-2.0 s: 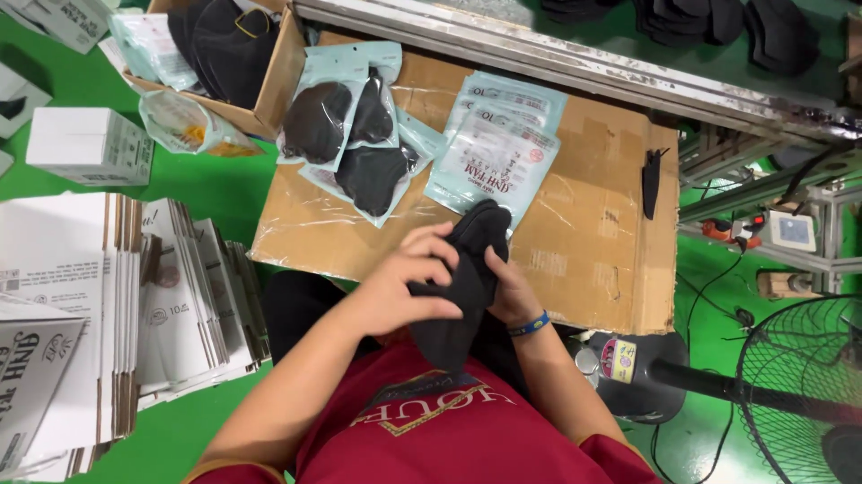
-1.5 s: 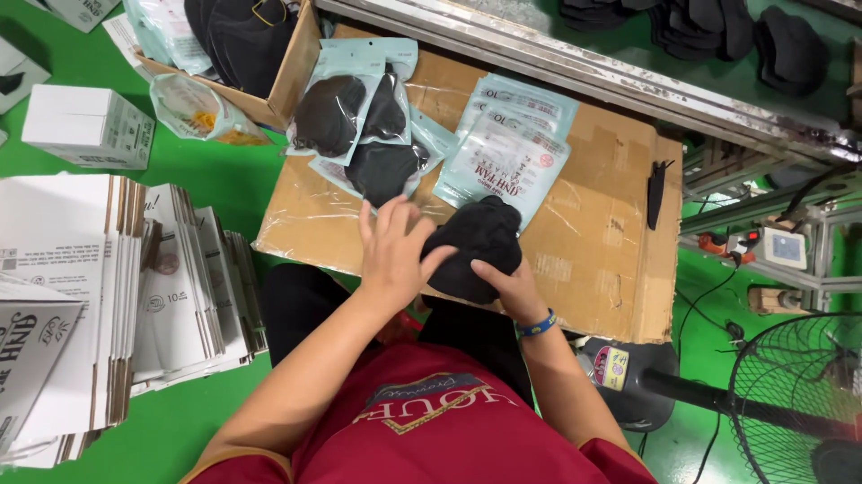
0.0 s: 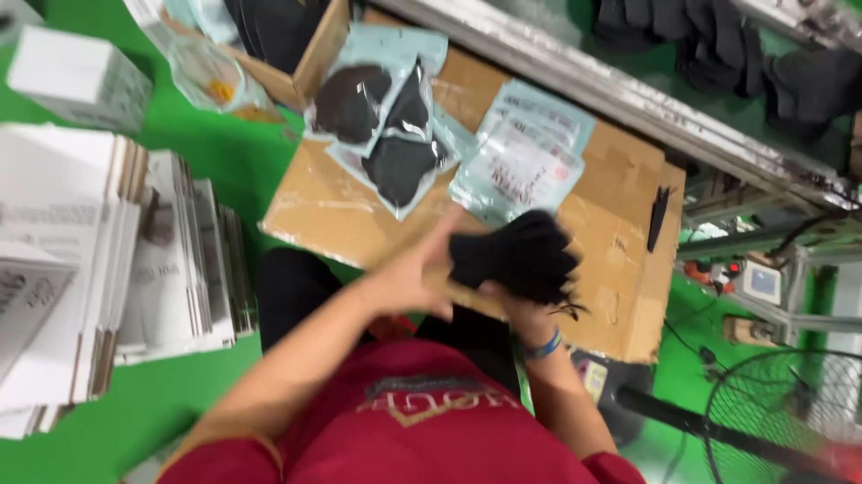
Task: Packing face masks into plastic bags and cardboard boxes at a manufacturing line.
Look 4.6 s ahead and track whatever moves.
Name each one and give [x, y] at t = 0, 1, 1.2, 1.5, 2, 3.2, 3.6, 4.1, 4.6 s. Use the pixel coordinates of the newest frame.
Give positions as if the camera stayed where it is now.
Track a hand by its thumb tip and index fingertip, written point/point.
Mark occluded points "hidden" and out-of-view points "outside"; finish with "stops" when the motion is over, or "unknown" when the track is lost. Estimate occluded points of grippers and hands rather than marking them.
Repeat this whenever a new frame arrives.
stack of black face masks: [516, 258] [476, 309] [471, 307] [464, 253] [501, 267] [469, 344] [477, 350] [453, 312] [414, 223]
light blue plastic mask bag: [519, 172] [517, 194] [503, 195] [514, 246] [488, 268] [467, 331] [478, 336] [455, 298] [416, 210]
stack of black face masks: hidden hidden hidden hidden hidden [589, 49] [589, 49] [589, 49] outside
left hand: [461, 320]/[467, 232] [483, 307]/[492, 278] [479, 305]/[490, 277] [467, 256]/[478, 240] [485, 274]/[502, 275] [471, 317]/[467, 300] [459, 316]/[452, 311] [424, 247]/[411, 241] [497, 27]/[464, 11]
right hand: [487, 289]/[494, 264] [504, 234]/[506, 214] [514, 213]/[506, 198] [537, 230]/[527, 222] [469, 303]/[467, 262] [518, 310]/[513, 303] [544, 307]/[538, 301] [515, 264]/[512, 258] [601, 33]/[625, 18]

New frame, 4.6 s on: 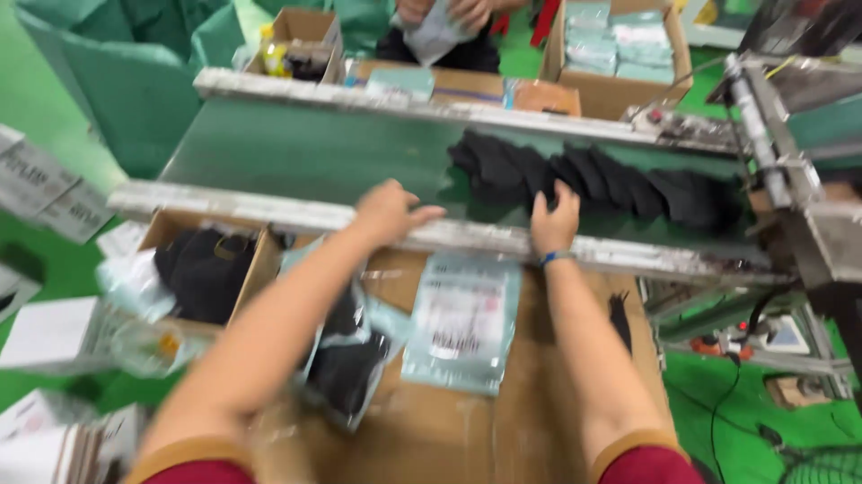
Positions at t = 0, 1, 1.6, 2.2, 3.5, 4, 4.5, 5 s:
stack of black face masks: [363, 462] [276, 299] stops
light blue plastic mask bag: [366, 447] [282, 291] stops
stack of black face masks: [501, 169] [408, 385] [409, 417] [390, 418] [431, 393] outside outside outside
light blue plastic mask bag: [461, 324] [461, 324] [461, 324] [469, 300] [500, 366] outside [430, 480] outside
left hand: [437, 215]/[410, 202] [408, 409]/[410, 346] [403, 424]/[402, 386] [398, 423]/[402, 382] [444, 387]/[452, 369] outside [425, 480]/[415, 435] [382, 481]/[369, 477]
right hand: [532, 196]/[549, 181] [440, 427]/[430, 363] [416, 432]/[416, 396] [468, 352]/[471, 348] [451, 397]/[450, 358] outside/[423, 472] [458, 452]/[455, 440] [464, 439]/[459, 437]

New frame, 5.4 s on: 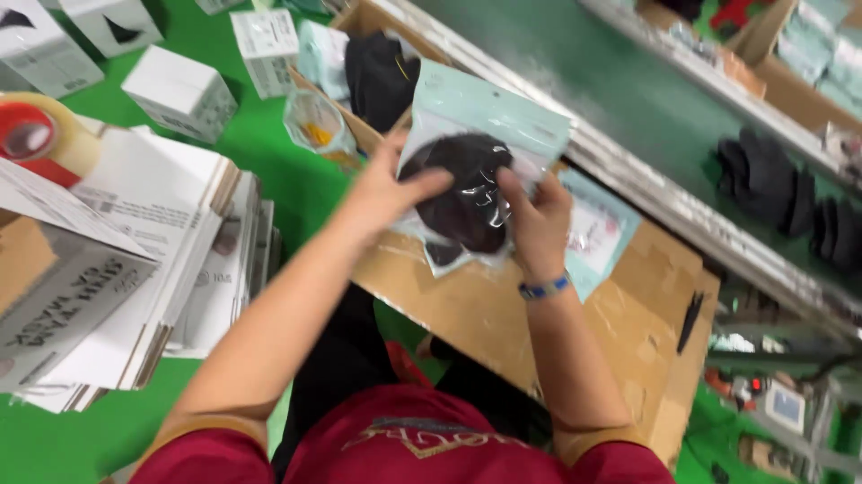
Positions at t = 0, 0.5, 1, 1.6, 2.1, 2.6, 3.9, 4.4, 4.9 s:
light blue plastic mask bag: [444, 163] [426, 196] [412, 222] outside hidden hidden hidden hidden hidden
light blue plastic mask bag: [471, 164] [462, 183] [415, 246] outside hidden hidden hidden hidden hidden
light blue bag filled with black masks: [434, 179] [425, 189] [418, 197] outside hidden hidden hidden hidden hidden
light blue bag filled with black masks: [504, 159] [504, 159] [504, 159] [504, 159] [504, 159] [504, 159] hidden outside outside
light blue plastic mask bag: [541, 211] [541, 211] [541, 211] [541, 211] [541, 211] [440, 195] hidden hidden hidden
left hand: [445, 174]/[427, 139] [457, 184]/[418, 143] [393, 276]/[371, 171] unknown
right hand: [503, 181]/[503, 173] [481, 164]/[481, 163] [475, 241]/[474, 211] [267, 436]/[214, 341] [412, 274]/[401, 278] [441, 158]/[446, 154] [424, 260]/[417, 253] unknown

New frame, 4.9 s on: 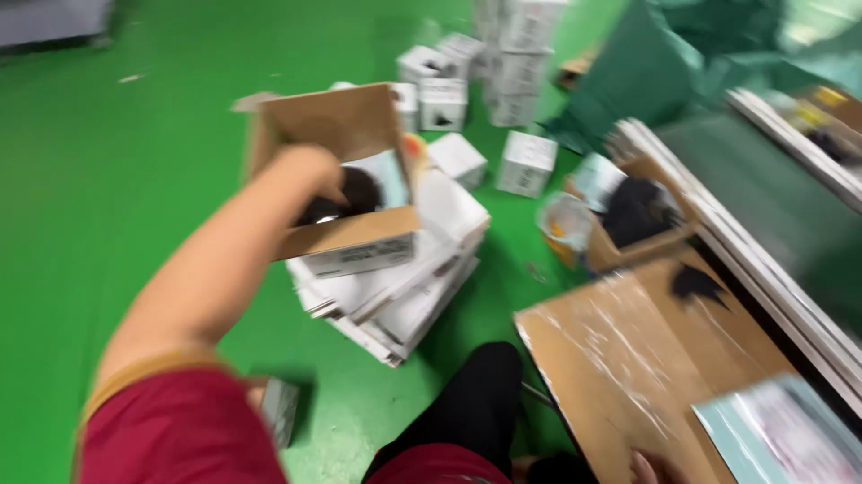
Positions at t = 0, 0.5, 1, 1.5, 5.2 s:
left hand: [342, 208]/[325, 194] [444, 357]/[494, 359] [765, 418]/[785, 390] outside [847, 165]/[852, 163]
right hand: [638, 454]/[641, 450] outside outside outside [662, 459]/[670, 457]

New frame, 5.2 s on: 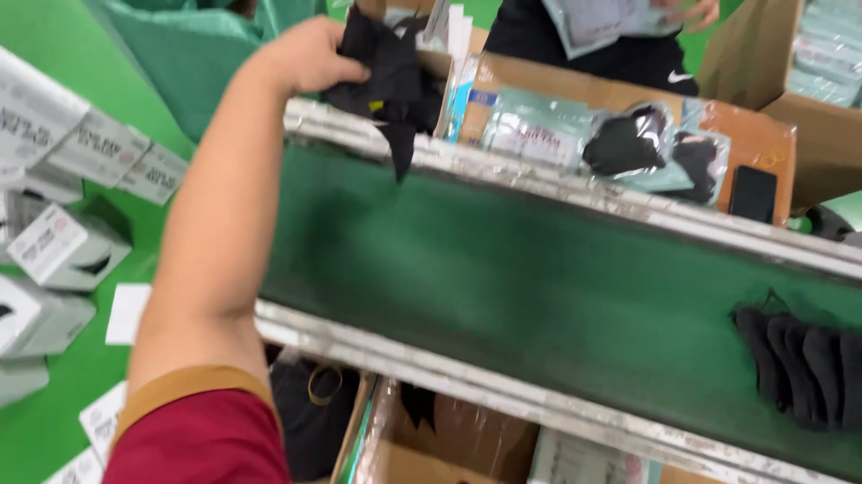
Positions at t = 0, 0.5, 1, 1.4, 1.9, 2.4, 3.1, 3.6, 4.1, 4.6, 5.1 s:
stack of black face masks: hidden [441, 452] [453, 467] [458, 441] [462, 447] outside [521, 440] [514, 451] [509, 439] [500, 393] outside
light blue plastic mask bag: [593, 464] [593, 464] [593, 464] [593, 464] [593, 464] [593, 464] [553, 336] [548, 335] [529, 370] [542, 422] outside
black fabric scraps: [384, 74] [432, 300] [415, 254] stops
left hand: [364, 81]/[369, 68] [413, 331]/[409, 291] unknown
right hand: [450, 473]/[455, 455] [450, 475]/[455, 464] [462, 442]/[463, 424] [458, 446]/[456, 419] [472, 427]/[469, 403] [490, 483]/[475, 451] [541, 369]/[541, 360] [549, 354]/[544, 331] [545, 356]/[529, 350] [494, 426]/[500, 383] outside/[485, 469]

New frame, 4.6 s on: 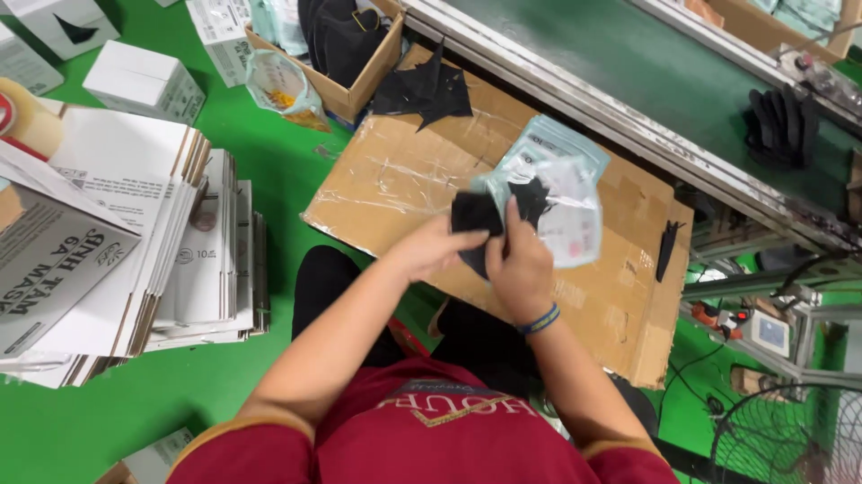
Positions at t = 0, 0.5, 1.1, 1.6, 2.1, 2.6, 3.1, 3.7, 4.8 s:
stack of black face masks: [492, 222] [487, 358] [488, 323] [491, 315] [517, 309] [446, 189] stops
light blue plastic mask bag: [550, 210] [471, 341] [489, 303] [496, 303] [521, 296] [448, 180] stops
stack of black face masks: [781, 126] [781, 126] [781, 126] [781, 126] [781, 126] [781, 126] [704, 61] [579, 206] [526, 253]
left hand: [480, 237]/[486, 220] [479, 342]/[492, 323] [476, 294]/[474, 277] [467, 290]/[453, 284] [470, 271]/[462, 261] [454, 161]/[459, 129] [689, 65]/[634, 50] [537, 243]/[542, 175] [487, 308]/[506, 262]
right hand: [484, 248]/[498, 204] [475, 319]/[482, 266] [499, 294]/[499, 289] [529, 287]/[532, 285] [541, 276]/[540, 275] [701, 143]/[722, 135] [677, 97]/[688, 83] [570, 268]/[572, 210] [495, 286]/[497, 263]

